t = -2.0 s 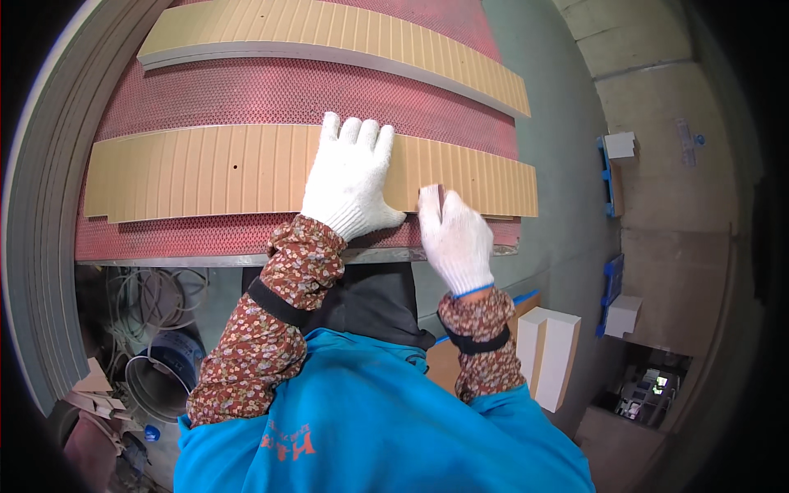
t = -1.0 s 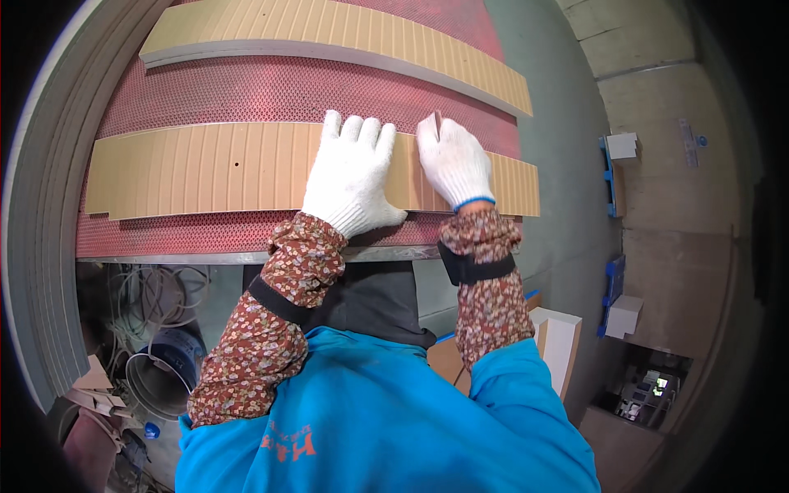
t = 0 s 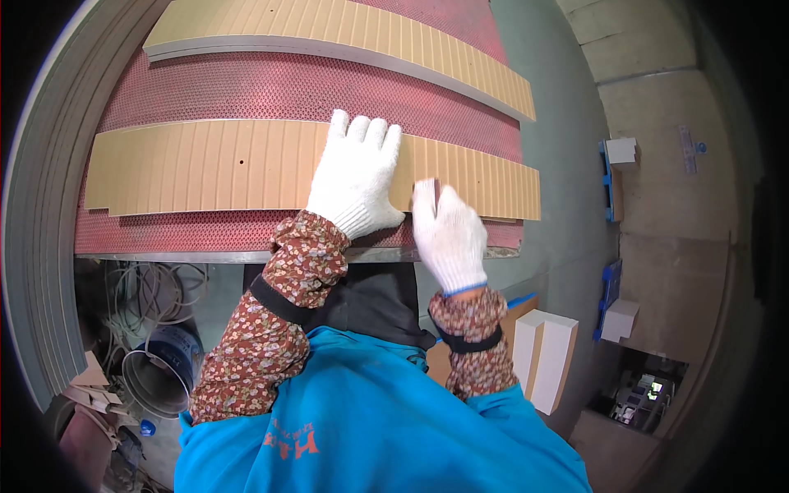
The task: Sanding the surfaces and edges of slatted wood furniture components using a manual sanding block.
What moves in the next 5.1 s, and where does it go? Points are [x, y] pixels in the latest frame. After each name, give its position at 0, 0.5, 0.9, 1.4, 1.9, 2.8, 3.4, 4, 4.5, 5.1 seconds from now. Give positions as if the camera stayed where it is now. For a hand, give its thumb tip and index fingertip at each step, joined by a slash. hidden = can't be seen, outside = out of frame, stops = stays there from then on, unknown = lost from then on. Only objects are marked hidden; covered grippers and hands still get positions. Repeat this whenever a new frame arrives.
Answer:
slatted wood panel: [362, 166] [365, 162] [367, 166] [364, 165] [364, 165] [342, 149] stops
white and brown sanding block: [427, 190] [427, 155] [432, 148] [428, 200] [427, 137] [452, 203] [446, 204] [445, 210] [457, 214] [459, 208]
left hand: [398, 202]/[393, 130] [396, 197]/[394, 134] [398, 199]/[397, 134] [399, 200]/[392, 132] [397, 201]/[396, 132] [292, 236]/[294, 224] [313, 216]/[312, 205] [315, 228]/[313, 215] [330, 239]/[329, 224] [348, 235]/[349, 174]
right hand: [422, 186]/[433, 206] [422, 153]/[432, 174] [425, 145]/[433, 167] [422, 194]/[434, 217] [420, 138]/[429, 156] [460, 195]/[447, 198] [452, 195]/[439, 206] [454, 200]/[437, 208] [460, 205]/[447, 208] [459, 201]/[447, 202]

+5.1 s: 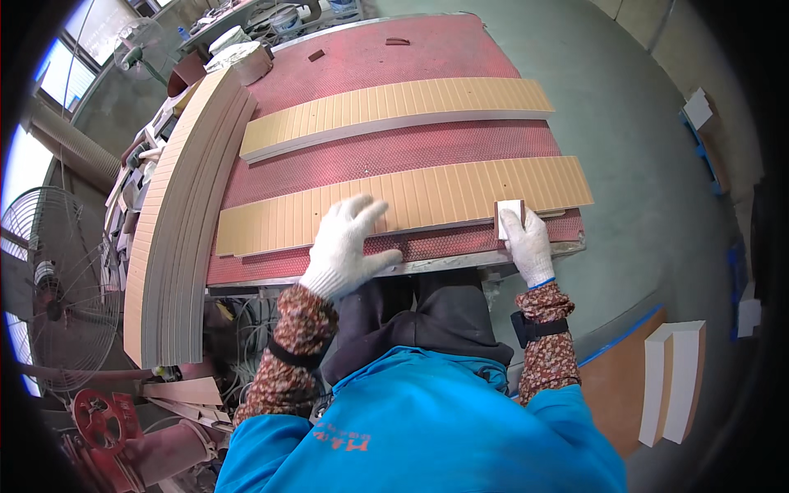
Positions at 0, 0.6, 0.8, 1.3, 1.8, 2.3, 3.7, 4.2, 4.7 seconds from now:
slatted wood panel: [401, 201] [415, 209] [434, 208] [436, 213] [439, 215] [439, 216] [442, 216] [441, 211] [441, 210]
white and brown sanding block: [509, 218] [511, 231] [494, 230] [484, 228] [468, 155] [480, 216] [462, 177] [468, 210] [454, 152]
left hand: [393, 256]/[383, 208] [413, 241]/[402, 175] [422, 239]/[411, 172] [427, 234]/[414, 171] stops
right hand: [504, 211]/[498, 217] [505, 221]/[504, 226] [484, 228]/[500, 238] [472, 229]/[494, 241] [463, 155]/[482, 167] [471, 217]/[491, 231] [451, 177]/[473, 188] [458, 213]/[479, 223] [448, 150]/[471, 165]

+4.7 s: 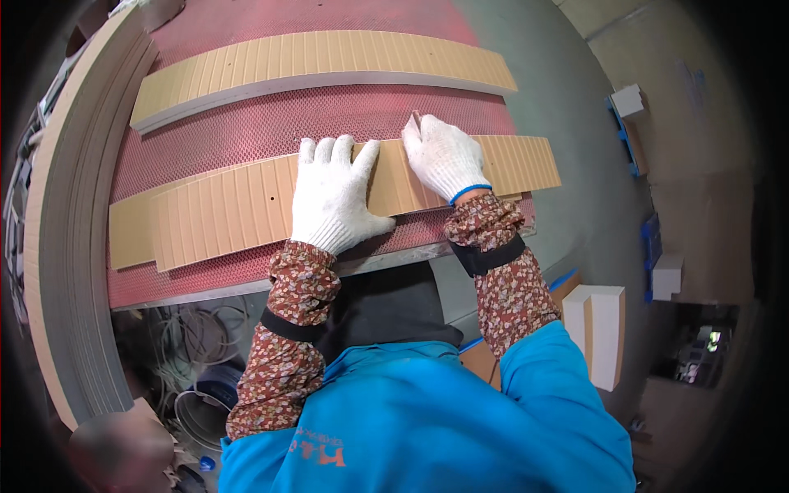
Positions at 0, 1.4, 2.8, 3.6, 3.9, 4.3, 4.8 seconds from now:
white and brown sanding block: [413, 124] [417, 211] [398, 121] [396, 121] [415, 194] [413, 218] [392, 127]
right hand: [410, 124]/[428, 141] [419, 222]/[428, 217] [395, 127]/[409, 141] [393, 125]/[409, 140] [409, 197]/[427, 209] [404, 223]/[423, 235] [390, 132]/[404, 147]

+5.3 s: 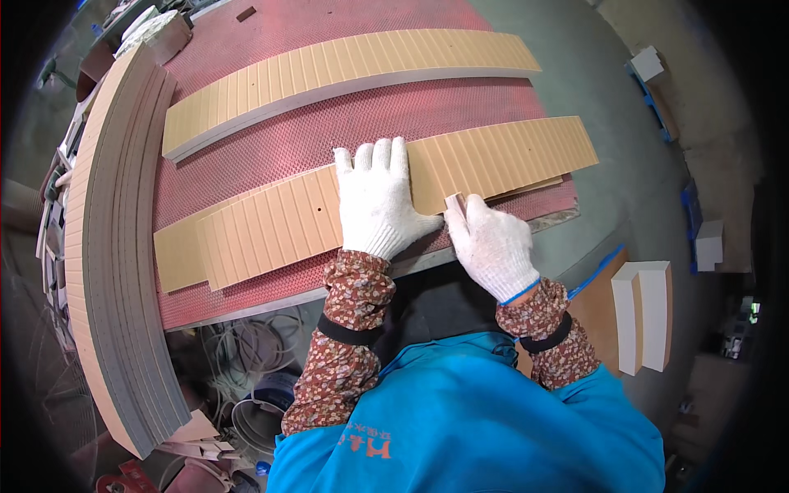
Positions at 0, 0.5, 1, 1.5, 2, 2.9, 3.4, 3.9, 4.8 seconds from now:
slatted wood panel: [413, 180] [414, 179] [419, 179] [416, 179] [421, 176] [414, 179] [415, 177] [419, 176] [418, 195]
white and brown sanding block: [454, 205] [427, 132] [434, 129] [457, 197] [462, 205] [457, 187] [446, 161] [428, 112] [461, 230]
left hand: [437, 203]/[397, 140] [435, 211]/[400, 142] [440, 211]/[402, 139] [430, 206]/[394, 138] [424, 207]/[385, 139] [428, 206]/[387, 138] [425, 205]/[387, 138] [430, 208]/[391, 139] [409, 243]/[382, 170]
right hand: [447, 208]/[467, 215] [426, 141]/[441, 149] [429, 137]/[444, 145] [451, 199]/[472, 208] [450, 207]/[471, 216] [450, 186]/[471, 197] [440, 164]/[461, 174] [423, 119]/[441, 128] [460, 223]/[447, 230]

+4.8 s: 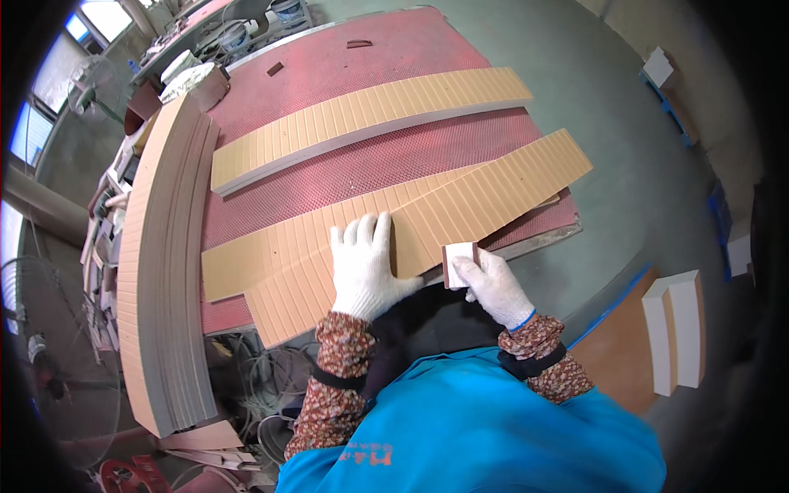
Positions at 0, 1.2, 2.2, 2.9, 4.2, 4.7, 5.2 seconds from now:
slatted wood panel: [419, 234] [469, 83] [415, 221] [408, 213] [412, 219] stops
white and brown sanding block: [460, 264] [534, 144] [541, 193] [502, 214] [482, 228] [451, 153] [466, 175]
left hand: [413, 278]/[384, 213] [483, 132]/[423, 88] [357, 246]/[380, 233] [354, 235]/[390, 251] [436, 240]/[405, 177] stops
right hand: [457, 258]/[449, 265] [531, 149]/[523, 139] [532, 188]/[535, 192] [495, 220]/[513, 225] [474, 234]/[496, 243] [447, 163]/[469, 171] [459, 178]/[480, 190]

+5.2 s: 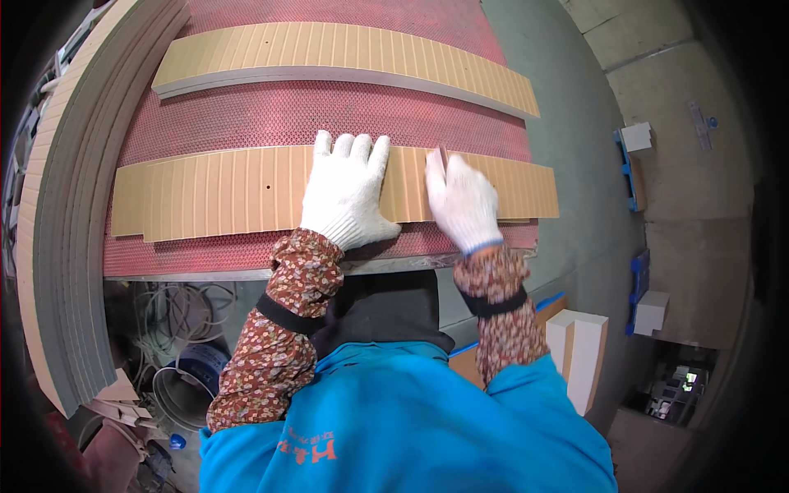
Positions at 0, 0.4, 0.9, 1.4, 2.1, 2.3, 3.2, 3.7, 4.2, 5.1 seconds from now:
white and brown sanding block: [436, 159] [437, 205] [432, 134] [434, 142] [454, 221] [453, 226] [451, 215] [443, 168] [444, 138] [463, 225]
right hand: [430, 161]/[443, 179] [431, 210]/[439, 203] [429, 143]/[442, 159] [429, 148]/[442, 164] [446, 230]/[456, 218] [442, 231]/[457, 238] [442, 220]/[458, 234] [439, 170]/[452, 188] [440, 138]/[450, 156] [450, 230]/[466, 242]

